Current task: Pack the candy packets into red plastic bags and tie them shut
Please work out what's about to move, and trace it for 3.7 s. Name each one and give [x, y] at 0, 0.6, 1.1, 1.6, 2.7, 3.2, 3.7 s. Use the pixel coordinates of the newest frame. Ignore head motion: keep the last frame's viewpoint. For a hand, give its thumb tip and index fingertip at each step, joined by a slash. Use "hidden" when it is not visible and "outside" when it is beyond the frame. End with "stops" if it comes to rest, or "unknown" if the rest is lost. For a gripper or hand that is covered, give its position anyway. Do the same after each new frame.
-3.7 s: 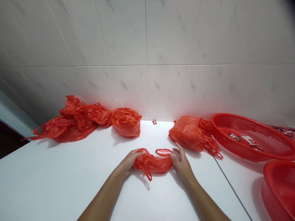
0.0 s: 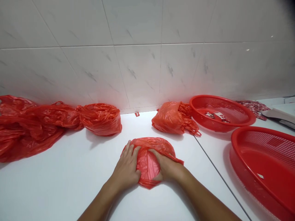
small white scrap: [260, 176] [260, 176] [260, 176] [260, 176] hidden hidden [260, 164]
left hand: [134, 171]/[139, 149] [133, 178]/[148, 155] [143, 162]/[151, 158] [146, 167]/[145, 150] [147, 163]/[146, 148] stops
right hand: [152, 181]/[148, 151] [155, 149]/[150, 148] [155, 178]/[152, 143] [151, 174]/[147, 149] [242, 178]/[220, 161] unknown

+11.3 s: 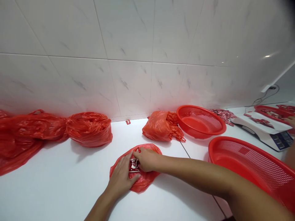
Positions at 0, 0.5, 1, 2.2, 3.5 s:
red plastic bag: [138, 169] [138, 169] [138, 169] [136, 164] [131, 166]
bunch of red and white candy packets: [135, 165] [139, 160] stops
left hand: [135, 174]/[133, 153] [134, 176]/[134, 156] [134, 178]/[135, 157] [130, 163]/[127, 151] [67, 174]/[83, 150]

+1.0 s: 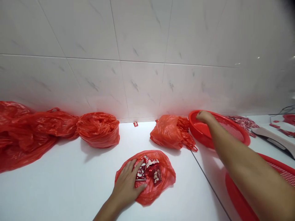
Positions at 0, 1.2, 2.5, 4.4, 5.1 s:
red plastic bag: [147, 176] [144, 170] [138, 173] [148, 184] [144, 183]
left hand: [141, 185]/[142, 161] [137, 168]/[134, 155] [75, 176]/[92, 151] [145, 193]/[141, 161] [131, 169]/[131, 180]
right hand: [198, 110]/[198, 115] [173, 152]/[171, 158] [167, 163]/[182, 155] [168, 163]/[162, 165] [152, 158]/[152, 171]

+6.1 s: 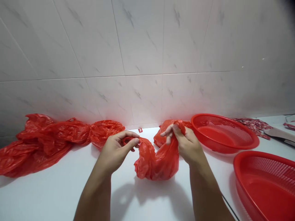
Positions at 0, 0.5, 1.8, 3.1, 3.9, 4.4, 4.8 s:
red plastic bag: [158, 163] [161, 170] [147, 173] [150, 160] [157, 188] [160, 187] [155, 179]
left hand: [142, 141]/[140, 142] [151, 150]/[153, 149] [154, 149]/[157, 145] [128, 146]/[119, 156] [145, 160]/[144, 154] [146, 178]/[145, 173] [156, 152]/[153, 163]
right hand: [170, 126]/[164, 138] [154, 156]/[150, 147] [160, 150]/[156, 152] [177, 142]/[191, 149] [169, 152]/[178, 159] [174, 149]/[188, 157] [156, 160]/[166, 165]

